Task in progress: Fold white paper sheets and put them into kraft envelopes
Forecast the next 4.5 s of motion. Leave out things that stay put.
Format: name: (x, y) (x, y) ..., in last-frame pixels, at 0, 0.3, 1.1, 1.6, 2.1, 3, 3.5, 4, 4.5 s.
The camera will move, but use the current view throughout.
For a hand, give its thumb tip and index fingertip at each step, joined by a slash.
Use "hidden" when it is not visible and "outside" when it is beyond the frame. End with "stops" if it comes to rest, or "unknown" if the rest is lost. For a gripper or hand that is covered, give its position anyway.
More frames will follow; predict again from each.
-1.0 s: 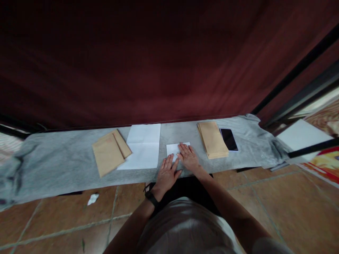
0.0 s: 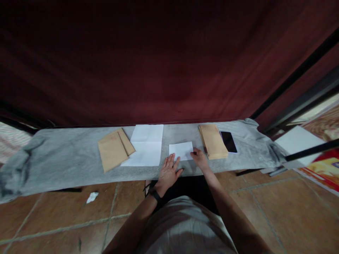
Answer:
folded white paper: (182, 151) (183, 151) (190, 152) (186, 154) (183, 155) stops
left hand: (181, 170)/(179, 158) (177, 163)/(172, 152) (176, 162)/(184, 154) (176, 155)/(178, 154) (174, 153)/(171, 148) (178, 158)/(179, 152) (180, 161)/(176, 151) (179, 162)/(175, 152) (182, 159)/(178, 150)

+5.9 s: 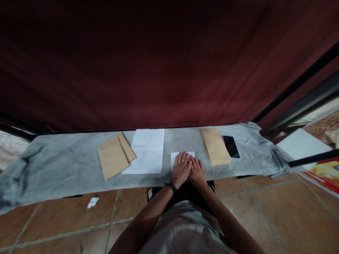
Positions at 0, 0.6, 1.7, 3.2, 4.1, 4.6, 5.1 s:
left hand: (189, 163)/(188, 155) (186, 167)/(184, 157) (187, 169)/(185, 158) (188, 183)/(187, 169) (183, 165)/(179, 154) (183, 166)/(179, 155) (186, 174)/(184, 162)
right hand: (190, 169)/(188, 160) (198, 165)/(195, 165) (190, 170)/(187, 160) (189, 180)/(187, 168) (188, 170)/(187, 161) (185, 164)/(184, 156) (186, 164)/(185, 156)

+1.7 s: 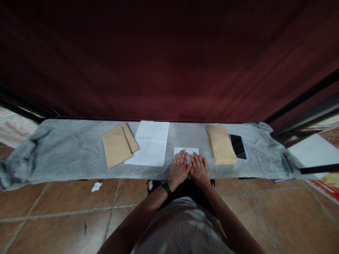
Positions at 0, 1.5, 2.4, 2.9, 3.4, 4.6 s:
left hand: (190, 166)/(188, 154) (189, 179)/(190, 165) (185, 160)/(183, 149) (185, 162)/(183, 150) (189, 170)/(187, 157) (186, 180)/(186, 164)
right hand: (193, 167)/(191, 156) (191, 177)/(190, 164) (191, 167)/(190, 158) (188, 160)/(188, 152) (189, 160)/(189, 152) (194, 169)/(194, 159)

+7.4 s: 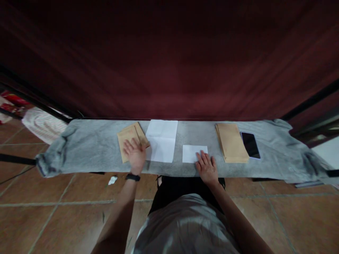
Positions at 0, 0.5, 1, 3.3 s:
kraft envelope: (129, 143) (146, 147) (167, 152) (195, 187)
right hand: (198, 163)/(197, 154) (198, 164)/(198, 154) (181, 165)/(178, 161) unknown

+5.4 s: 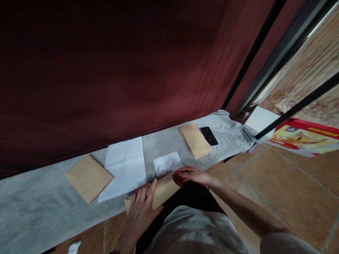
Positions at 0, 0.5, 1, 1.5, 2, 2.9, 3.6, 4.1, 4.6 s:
folded white paper: (168, 163) (167, 163) (175, 155) (175, 175) (175, 171) (182, 166) hidden hidden hidden
kraft envelope: (154, 195) (141, 195) (138, 196) (140, 197) (153, 187) (163, 178) (163, 161) (164, 159) (165, 158)
left hand: (157, 202)/(156, 180) (145, 201)/(139, 183) (145, 199)/(134, 182) (147, 200)/(138, 182) (155, 196)/(148, 176) (164, 187)/(162, 167) (172, 177)/(170, 176) (174, 174)/(171, 172) (177, 176)/(171, 171)
right hand: (179, 173)/(177, 175) (175, 162)/(178, 158) (185, 155)/(187, 156) (184, 167)/(182, 168) (179, 168)/(178, 170) (182, 172)/(181, 159) (179, 165)/(178, 164) (180, 167)/(180, 167) (177, 167)/(179, 167)

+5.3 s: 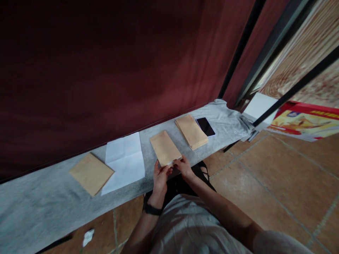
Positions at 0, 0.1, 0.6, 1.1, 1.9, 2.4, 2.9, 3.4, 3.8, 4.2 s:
left hand: (170, 165)/(162, 159) (170, 165)/(162, 159) (167, 162)/(163, 161) (163, 162)/(160, 158) (167, 138)/(164, 131) (169, 150)/(170, 141) (172, 168)/(171, 157) (171, 170)/(173, 161) stops
right hand: (174, 160)/(175, 159) (173, 159)/(174, 159) (173, 158)/(175, 156) (175, 161)/(171, 155) (173, 165)/(169, 158) (174, 165)/(169, 159) (174, 165)/(169, 159) (168, 152)/(164, 147) (163, 142)/(161, 136) (172, 160)/(167, 153)

